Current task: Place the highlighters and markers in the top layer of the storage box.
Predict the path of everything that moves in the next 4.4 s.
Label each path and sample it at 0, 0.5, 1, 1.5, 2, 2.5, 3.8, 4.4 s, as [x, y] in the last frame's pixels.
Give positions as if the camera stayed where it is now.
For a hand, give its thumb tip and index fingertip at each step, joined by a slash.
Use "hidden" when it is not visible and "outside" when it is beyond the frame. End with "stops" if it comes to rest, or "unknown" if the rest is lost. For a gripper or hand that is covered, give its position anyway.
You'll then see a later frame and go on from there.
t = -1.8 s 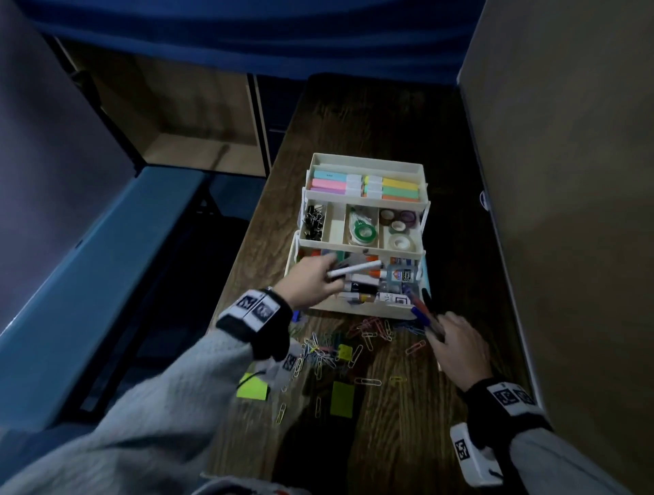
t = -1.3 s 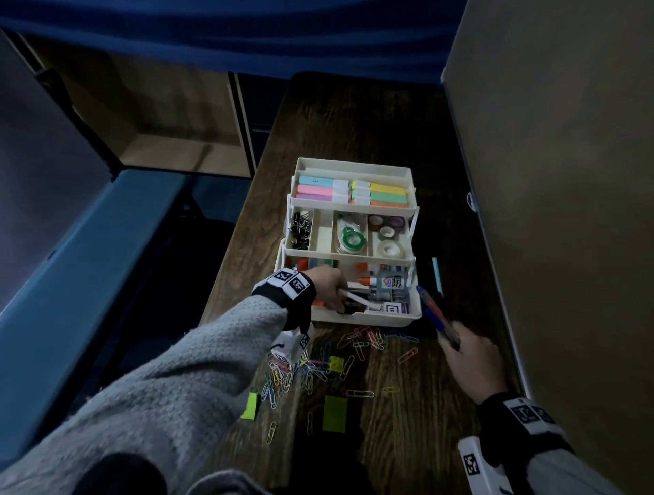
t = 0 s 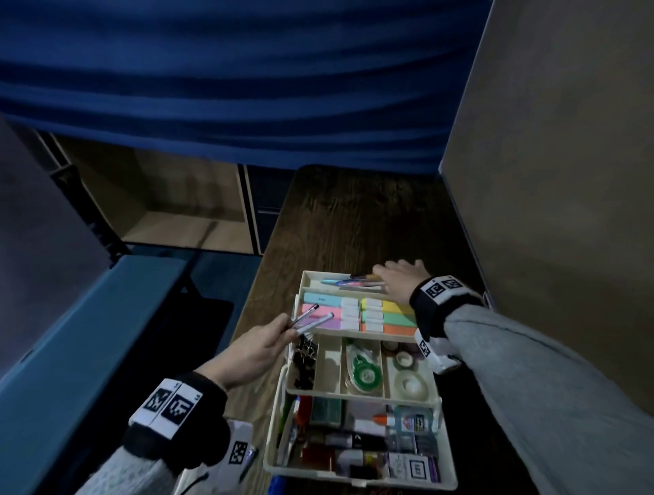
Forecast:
white pens: [311, 319] [324, 295] [377, 289] stops
bunch of dark and colored pens: [360, 280] [362, 283] [388, 283] [388, 283] [388, 283] [388, 283] [382, 283] [387, 292]
left hand: [300, 329]/[291, 340] [314, 305]/[314, 300] [360, 284]/[378, 274] [321, 280]/[324, 271] [350, 289]/[349, 285] [343, 296]/[324, 291] [338, 301]/[330, 279] [356, 289]/[355, 279]
right hand: [382, 284]/[377, 277] [384, 285]/[375, 286] [446, 300]/[427, 290] [419, 305]/[404, 291] [424, 301]/[411, 280] [408, 293]/[409, 286] [414, 295]/[411, 282] [426, 353]/[419, 331]

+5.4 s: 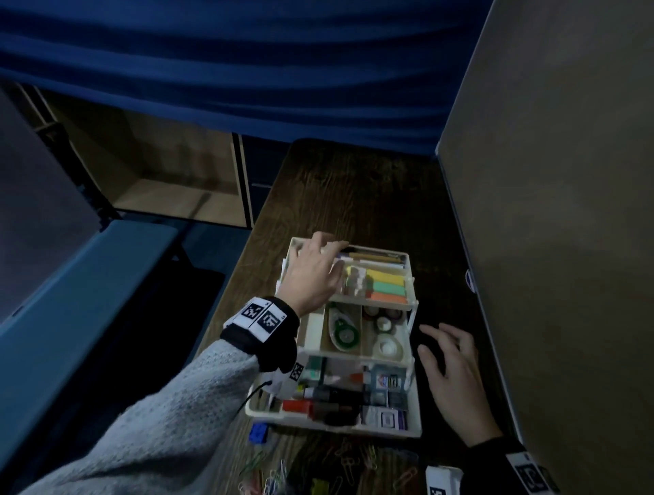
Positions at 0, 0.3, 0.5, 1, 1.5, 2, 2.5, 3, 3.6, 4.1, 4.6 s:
yellow pencil sharpener: [320, 487] [320, 487] [320, 487] [311, 488] outside [358, 393] [333, 244] [305, 251] [301, 247] hidden hidden
blue pencil sharpener: [259, 433] [259, 433] [259, 433] [259, 433] [259, 426] [232, 430] [272, 268] [282, 241] [281, 239] [294, 237] hidden
left hand: [342, 260]/[347, 240] [302, 389]/[304, 385] [252, 455]/[252, 458] [228, 490]/[232, 487] [265, 430]/[244, 412] [241, 436]/[229, 429] [268, 262]/[271, 275] [279, 236]/[279, 242] [277, 235]/[281, 234] [291, 237]/[297, 233] [290, 250]/[306, 243]
right hand: [420, 347]/[414, 330] [398, 424]/[386, 423] [383, 486]/[371, 491] outside/[306, 475] outside [348, 404]/[343, 401] [335, 249]/[330, 239] [315, 246]/[305, 249] [313, 250]/[300, 255] [322, 253]/[307, 253] [309, 255]/[307, 261]

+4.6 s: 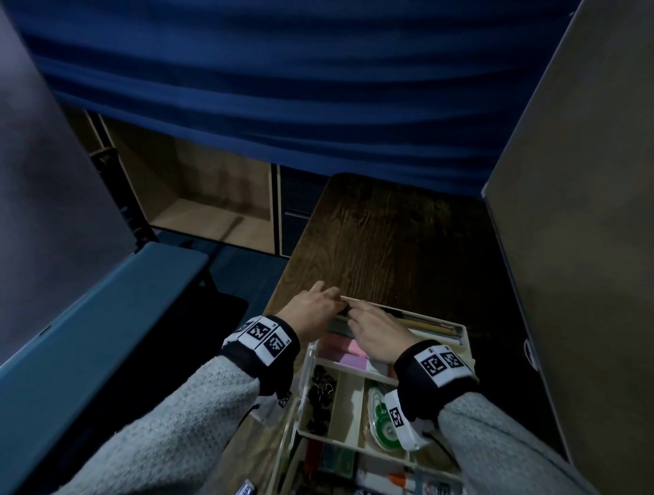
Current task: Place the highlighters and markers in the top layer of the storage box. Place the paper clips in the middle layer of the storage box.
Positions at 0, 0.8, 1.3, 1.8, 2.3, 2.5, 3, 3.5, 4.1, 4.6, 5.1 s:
green sticky note pad: outside outside outside outside outside outside outside outside outside [377, 482] [385, 465]
green sticky note pad: outside outside outside outside outside outside outside outside outside [377, 482] [385, 464]
left hand: [328, 311]/[345, 302] [336, 305]/[337, 300] [331, 310]/[339, 297] [295, 331]/[302, 318] outside outside outside outside outside [364, 490]/[367, 474] [367, 475]/[366, 462]
right hand: [349, 320]/[345, 323] [350, 322]/[346, 324] [351, 315]/[343, 317] [361, 323]/[346, 308] outside outside outside outside outside outside outside

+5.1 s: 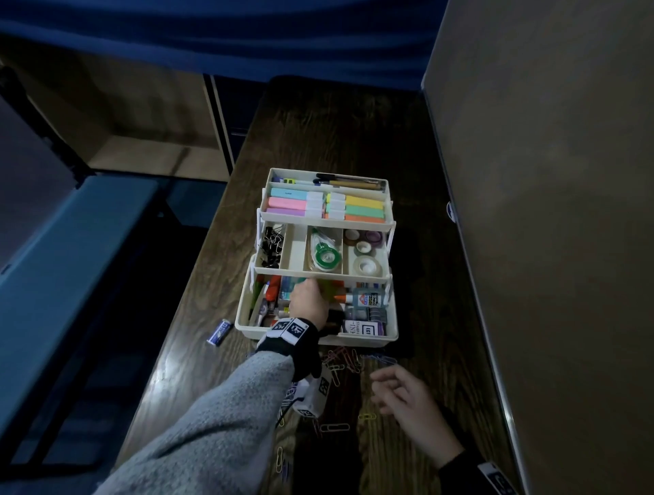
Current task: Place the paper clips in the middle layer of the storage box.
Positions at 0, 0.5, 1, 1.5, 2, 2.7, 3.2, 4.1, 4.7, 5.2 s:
eraser in blue and white sleeve: [220, 332] [220, 332] [220, 332] [224, 330] [213, 316] hidden hidden [283, 180] stops
bunch of colored paper clips: hidden hidden hidden hidden hidden hidden hidden [253, 398] [271, 393] [251, 409]
pile of colored paper clips: [340, 364] [340, 364] [340, 364] [340, 364] [340, 364] [340, 364] [340, 364] [340, 364] [293, 406] [278, 412]
left hand: [316, 297]/[316, 292] [312, 302]/[319, 299] [181, 383]/[193, 374] [227, 340]/[223, 319] [215, 322]/[207, 298] unknown
right hand: [372, 385]/[369, 382] [409, 384]/[397, 369] [351, 395]/[348, 367] [320, 391]/[316, 365] [362, 399]/[353, 376] unknown

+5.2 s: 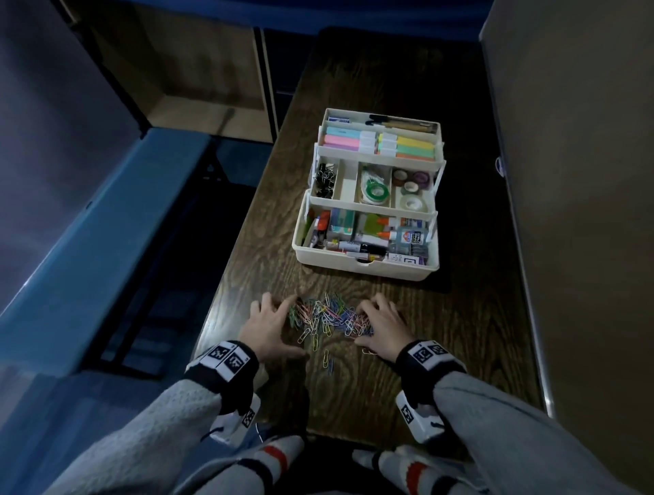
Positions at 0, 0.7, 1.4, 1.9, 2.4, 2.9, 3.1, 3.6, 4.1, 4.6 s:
bunch of colored paper clips: [356, 324] [361, 319] [364, 278] [362, 224] [359, 115] [352, 159] [349, 174] [343, 183] [351, 181] [346, 179]
bunch of colored paper clips: [304, 317] [320, 311] [305, 289] [286, 266] [277, 254] [277, 238] [287, 231] [305, 212] [351, 179] [345, 177]
pile of colored paper clips: [328, 318] [339, 320] [341, 326] stops
left hand: [307, 350]/[296, 292] [316, 317]/[317, 302] [314, 295]/[312, 292] [295, 267]/[293, 264] [287, 253]/[284, 252] [289, 237]/[286, 235] [297, 231]/[294, 229] [317, 213]/[314, 210] [349, 178]/[348, 171] [333, 171]/[347, 164]
right hand: [354, 339]/[358, 315] [367, 318]/[367, 314] [364, 280]/[365, 273] [361, 224]/[362, 215] [366, 110]/[367, 99] [352, 154]/[354, 145] [349, 167]/[349, 162] [362, 180]/[338, 163] [384, 175]/[367, 169] [361, 189]/[347, 179]

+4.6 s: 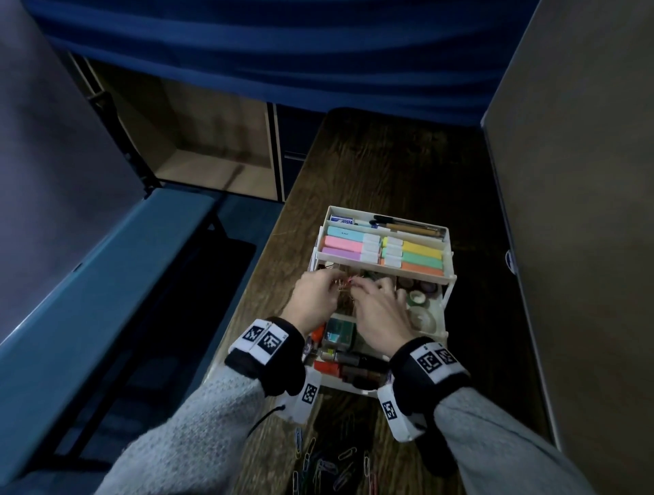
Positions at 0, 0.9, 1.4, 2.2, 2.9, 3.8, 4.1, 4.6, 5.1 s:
pile of colored paper clips: [331, 468] [331, 468] [331, 468] [331, 468] [347, 476] [332, 470] [326, 471] [321, 488] [360, 450]
left hand: [331, 283]/[348, 273] [343, 294]/[340, 283] [358, 303]/[356, 287] [290, 468]/[277, 425] [327, 469]/[325, 433] [248, 459]/[256, 447] [244, 461]/[254, 451] [275, 480]/[282, 471] outside/[340, 446]
right hand: [362, 302]/[346, 287] [376, 300]/[367, 281] [374, 324]/[364, 319] [337, 450]/[353, 405] outside outside/[353, 458] outside/[314, 430] [349, 475]/[339, 464] [372, 459]/[371, 449]

